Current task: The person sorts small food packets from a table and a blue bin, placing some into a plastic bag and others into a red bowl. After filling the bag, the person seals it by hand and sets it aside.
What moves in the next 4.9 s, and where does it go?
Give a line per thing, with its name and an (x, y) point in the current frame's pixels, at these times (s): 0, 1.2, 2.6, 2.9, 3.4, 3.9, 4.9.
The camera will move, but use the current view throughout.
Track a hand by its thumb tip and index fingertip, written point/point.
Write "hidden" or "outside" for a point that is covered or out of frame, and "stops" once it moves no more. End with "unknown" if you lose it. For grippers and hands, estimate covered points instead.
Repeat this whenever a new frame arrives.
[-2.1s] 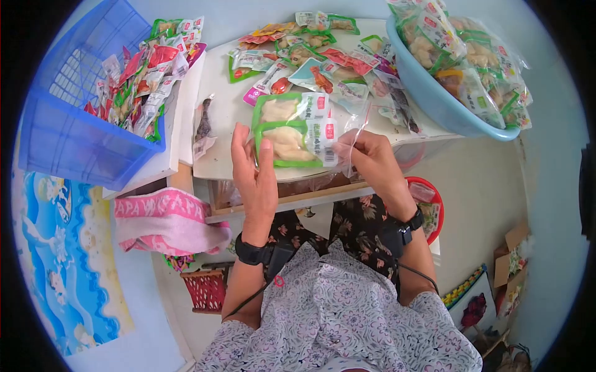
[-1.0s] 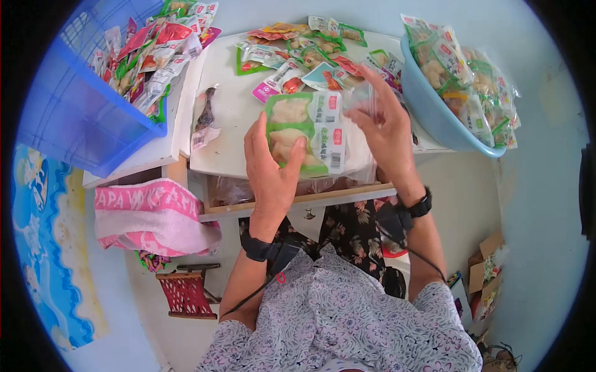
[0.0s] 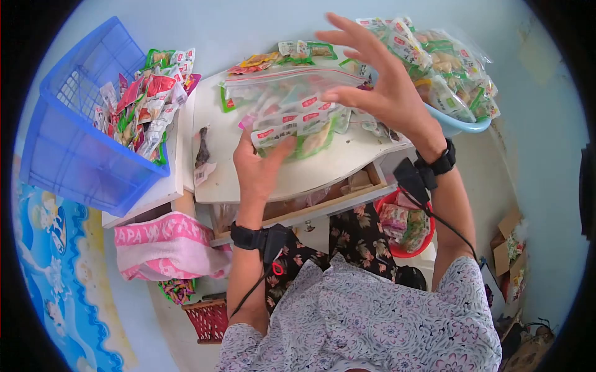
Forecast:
clear zip bag filled with green snack packets: (291, 113) (306, 110) (308, 119) (306, 127) (313, 142) (295, 150) (447, 205)
left hand: (292, 138)/(272, 114) (234, 79)/(245, 70) (267, 109)/(273, 104) (270, 113)/(236, 90) (300, 150)/(290, 101) (299, 168)/(281, 122) (331, 154)/(326, 133)
right hand: (330, 83)/(329, 24) (347, 61)/(335, 61) (338, 89)/(332, 106) (334, 96)/(340, 114) (335, 112)/(337, 121) (319, 158)/(317, 135) (460, 201)/(459, 197)

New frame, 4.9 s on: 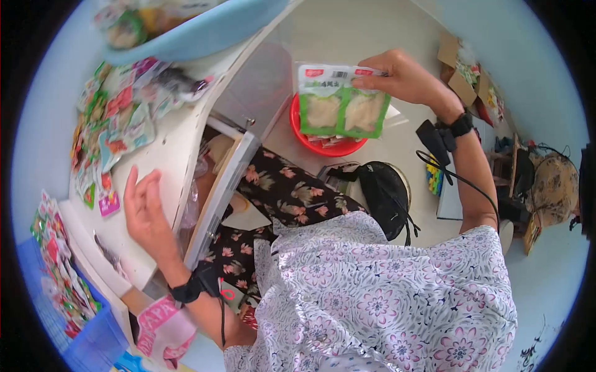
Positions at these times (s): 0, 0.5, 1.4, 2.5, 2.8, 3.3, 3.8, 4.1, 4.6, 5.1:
clear zip bag filled with green snack packets: (342, 100) (355, 108) (351, 110) (294, 153) stops
clear zip bag with red seal line: hidden hidden hidden hidden hidden (180, 250) (188, 230) (185, 195) (189, 201) (151, 244)
small crumpled clear plastic bag: hidden hidden hidden hidden hidden (169, 270) (171, 265) (187, 266) hidden hidden
left hand: (151, 186)/(135, 167) (145, 188)/(134, 178) (140, 192)/(130, 182) (203, 246)/(181, 232) (209, 230)/(192, 220) (196, 278)/(183, 276) (184, 262)/(142, 260) (189, 267)/(176, 258) (185, 260)/(168, 258) (144, 274)/(129, 251)
right hand: (356, 84)/(354, 77) (369, 104)/(372, 109) (362, 107)/(363, 105) (211, 209)/(195, 198) (210, 217)/(195, 206) (206, 253)/(166, 241) (184, 230)/(172, 219) (176, 178)/(173, 168) (183, 169)/(181, 168) (133, 197)/(127, 203)

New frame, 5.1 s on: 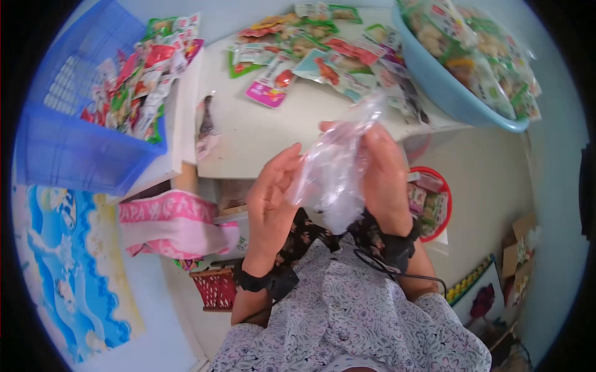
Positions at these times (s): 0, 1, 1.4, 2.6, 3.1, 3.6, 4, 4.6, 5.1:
clear zip bag with red seal line: (337, 167) (317, 155) (343, 140) (309, 150) (302, 157) (257, 130) (254, 136) stops
green snack packet with round pale pieces: hidden hidden hidden (316, 28) (316, 28) (316, 28) (316, 28) (316, 28) (298, 30)
left hand: (302, 178)/(298, 148) (285, 161)/(274, 149) (297, 170)/(266, 125) (273, 170)/(262, 145) (235, 164)/(248, 161) (249, 152)/(236, 129) (277, 138)/(273, 127) stops
right hand: (371, 130)/(343, 122) (352, 155)/(344, 138) (390, 134)/(371, 134) (365, 149)/(363, 142) (374, 129)/(375, 130) (299, 115)/(309, 91) (319, 114)/(322, 97) (341, 42)/(343, 37) (307, 31)/(305, 24)

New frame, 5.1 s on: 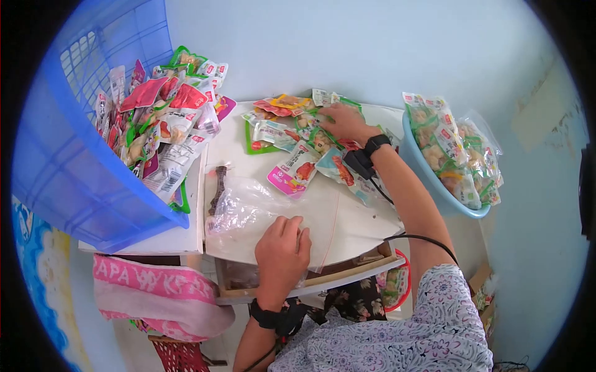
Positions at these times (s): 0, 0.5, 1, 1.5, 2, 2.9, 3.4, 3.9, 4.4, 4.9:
clear zip bag with red seal line: (265, 219) (265, 219) (265, 219) (265, 219) (265, 219) (263, 219) (264, 223) (270, 227) (281, 219) (294, 231)
green snack packet with round pale pieces: (315, 119) (354, 114) (367, 208) (359, 259) (371, 262) (379, 240) (380, 238) (397, 232) (367, 239) (339, 237)
left hand: (305, 233)/(301, 221) (306, 233)/(302, 221) (353, 251)/(340, 226) (353, 273)/(346, 255) (358, 275)/(343, 250) (322, 234)/(316, 233) (330, 242)/(324, 243) (335, 245)/(328, 246) (335, 235)/(328, 239) (356, 251)/(356, 246)
right hand: (324, 124)/(322, 114) (362, 127)/(358, 118) (382, 229)/(384, 221) (386, 252)/(381, 246) (388, 255)/(384, 253) (396, 240)/(395, 240) (400, 241)/(399, 241) (412, 237)/(415, 239) (382, 247)/(391, 248) (363, 244)/(364, 245)

